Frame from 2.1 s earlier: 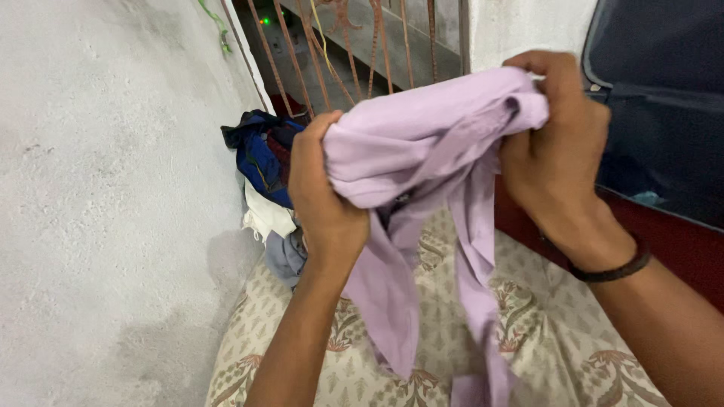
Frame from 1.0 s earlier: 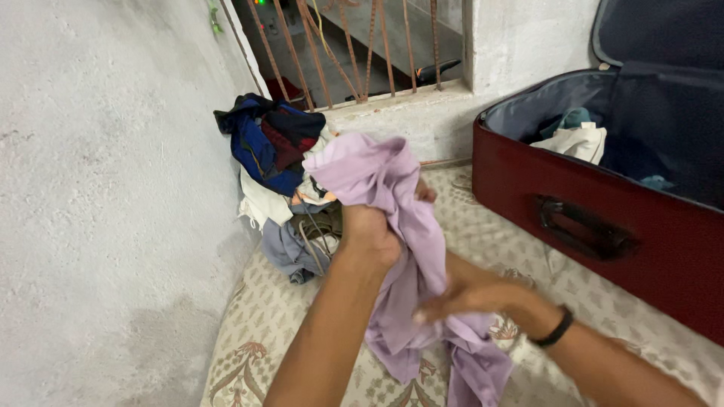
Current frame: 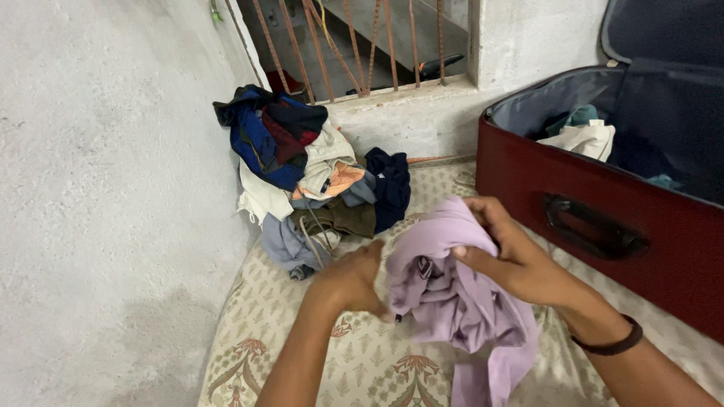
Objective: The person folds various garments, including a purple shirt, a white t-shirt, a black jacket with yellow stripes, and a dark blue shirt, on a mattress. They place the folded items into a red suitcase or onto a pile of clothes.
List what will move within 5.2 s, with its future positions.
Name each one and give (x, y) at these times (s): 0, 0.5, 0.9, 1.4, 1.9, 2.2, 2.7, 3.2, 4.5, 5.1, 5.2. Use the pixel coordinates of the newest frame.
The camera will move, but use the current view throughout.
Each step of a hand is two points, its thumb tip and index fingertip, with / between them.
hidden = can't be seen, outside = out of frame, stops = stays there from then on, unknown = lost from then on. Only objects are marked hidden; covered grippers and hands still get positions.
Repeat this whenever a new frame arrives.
light purple shirt: (458, 277) (449, 257) (459, 226) (457, 265) (422, 250) (459, 257) (420, 226) (386, 191) (265, 109) (286, 136) (286, 136)
left hand: (384, 321)/(379, 243) (480, 317)/(465, 237) (488, 288)/(484, 253) (438, 256)/(403, 204) (391, 242)/(372, 217) (423, 245)/(407, 207) (384, 249)/(386, 228) (344, 231)/(351, 220) (279, 140)/(249, 135) (287, 168)/(249, 163) (291, 169)/(253, 163)
right hand: (458, 252)/(456, 208) (424, 207)/(429, 150) (466, 153)/(487, 128) (483, 276)/(474, 216) (527, 314)/(444, 242) (423, 270)/(443, 233) (415, 205)/(422, 205) (351, 181)/(359, 177) (263, 131)/(263, 119) (289, 170)/(280, 138) (310, 179)/(294, 146)

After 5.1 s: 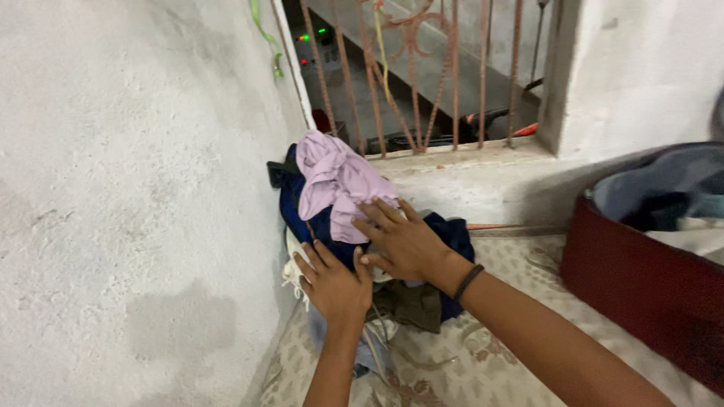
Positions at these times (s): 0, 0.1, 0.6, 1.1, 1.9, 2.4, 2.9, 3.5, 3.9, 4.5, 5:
white printed t-shirt: (696, 241) (696, 241) (696, 241) (696, 241) (696, 241) (689, 238) (702, 236) outside outside outside outside
left hand: (358, 251)/(313, 242) (366, 257)/(321, 245) (488, 320)/(435, 293) outside/(713, 297) outside outside outside outside outside outside (631, 401)/(656, 378)
right hand: (365, 261)/(356, 219) (390, 274)/(375, 233) (528, 371)/(501, 310) outside outside outside outside outside outside outside outside

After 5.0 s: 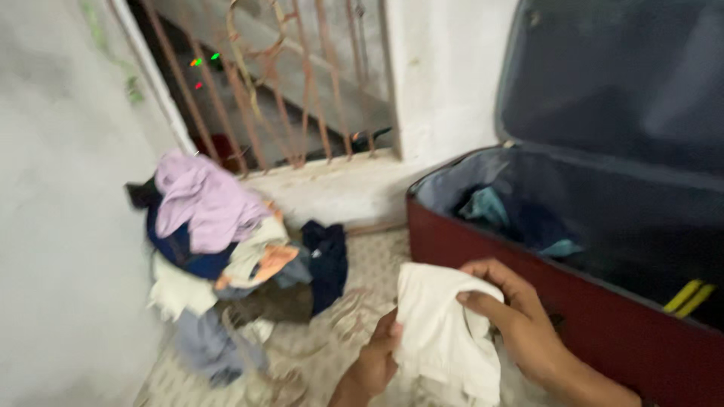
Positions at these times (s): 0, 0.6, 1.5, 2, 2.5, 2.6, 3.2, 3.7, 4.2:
white printed t-shirt: (447, 328) (381, 370) (398, 402) outside outside outside (384, 385) (383, 386) (382, 391)
left hand: (396, 321)/(426, 304) (352, 325)/(369, 339) (372, 364)/(370, 373) (362, 362)/(365, 364) outside/(381, 369) outside/(381, 368) (357, 343)/(362, 345) (357, 341)/(365, 338) (361, 342)/(360, 335)
right hand: (461, 296)/(455, 284) (393, 332)/(383, 328) (401, 355)/(397, 360) (397, 360)/(397, 361) outside/(385, 399) outside/(390, 401) (418, 329)/(404, 324) (419, 345)/(413, 326) (406, 360)/(415, 378)

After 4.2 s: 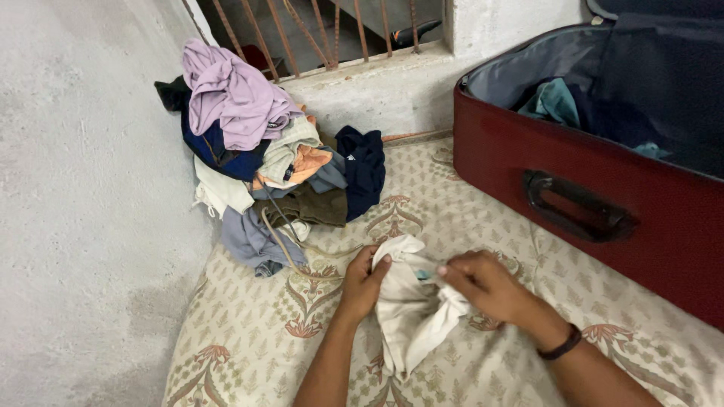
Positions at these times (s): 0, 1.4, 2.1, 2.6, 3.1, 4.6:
white printed t-shirt: (413, 305) (411, 301) (413, 283) (428, 311) (434, 306) (430, 296)
left hand: (391, 258)/(391, 252) (379, 268)/(386, 267) (337, 255)/(343, 259) (348, 251)/(349, 260) (394, 260)/(377, 251) (320, 254)/(319, 250)
right hand: (441, 275)/(449, 293) (438, 287)/(432, 279) (483, 257)/(477, 256) (446, 276)/(441, 281) (454, 259)/(450, 252) (501, 222)/(497, 216)

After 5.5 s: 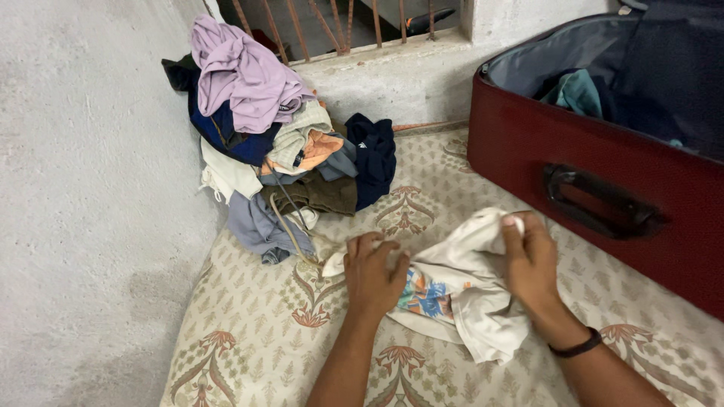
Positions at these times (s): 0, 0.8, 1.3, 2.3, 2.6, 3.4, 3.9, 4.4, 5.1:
white printed t-shirt: (458, 288) (464, 295) (444, 290) (449, 297) (442, 296) (435, 289) (436, 289) (431, 302) (429, 266)
left hand: (403, 257)/(398, 248) (442, 278)/(431, 246) (404, 262)/(386, 239) (419, 260)/(416, 247) (409, 255)/(409, 256) (414, 255)/(410, 258) (456, 294)/(449, 275) (404, 283)/(415, 262) (363, 224)/(357, 201)
right hand: (508, 218)/(504, 230) (481, 240)/(476, 245) (455, 273)/(453, 246) (463, 254)/(466, 253) (444, 282)/(442, 242) (445, 276)/(451, 249) (454, 290)/(454, 270) (438, 311)/(437, 268) (506, 237)/(512, 231)

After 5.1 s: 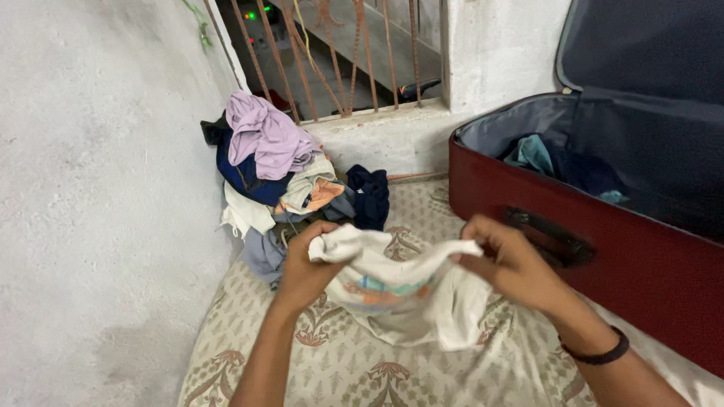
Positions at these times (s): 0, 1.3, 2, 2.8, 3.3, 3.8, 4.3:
white printed t-shirt: (402, 285) (401, 263) (392, 291) (423, 334) (416, 330) (424, 295) (408, 322)
left hand: (352, 253)/(348, 235) (330, 234)/(316, 219) (301, 234)/(307, 227) (389, 339)/(405, 306) (393, 310)/(405, 280) (405, 266)/(415, 238) (354, 285)/(346, 269)
right hand: (459, 263)/(463, 258) (482, 204)/(486, 172) (467, 248)/(466, 246) (432, 310)/(425, 309) (420, 360)/(423, 279) (417, 363)/(411, 310) (438, 329)/(431, 297)

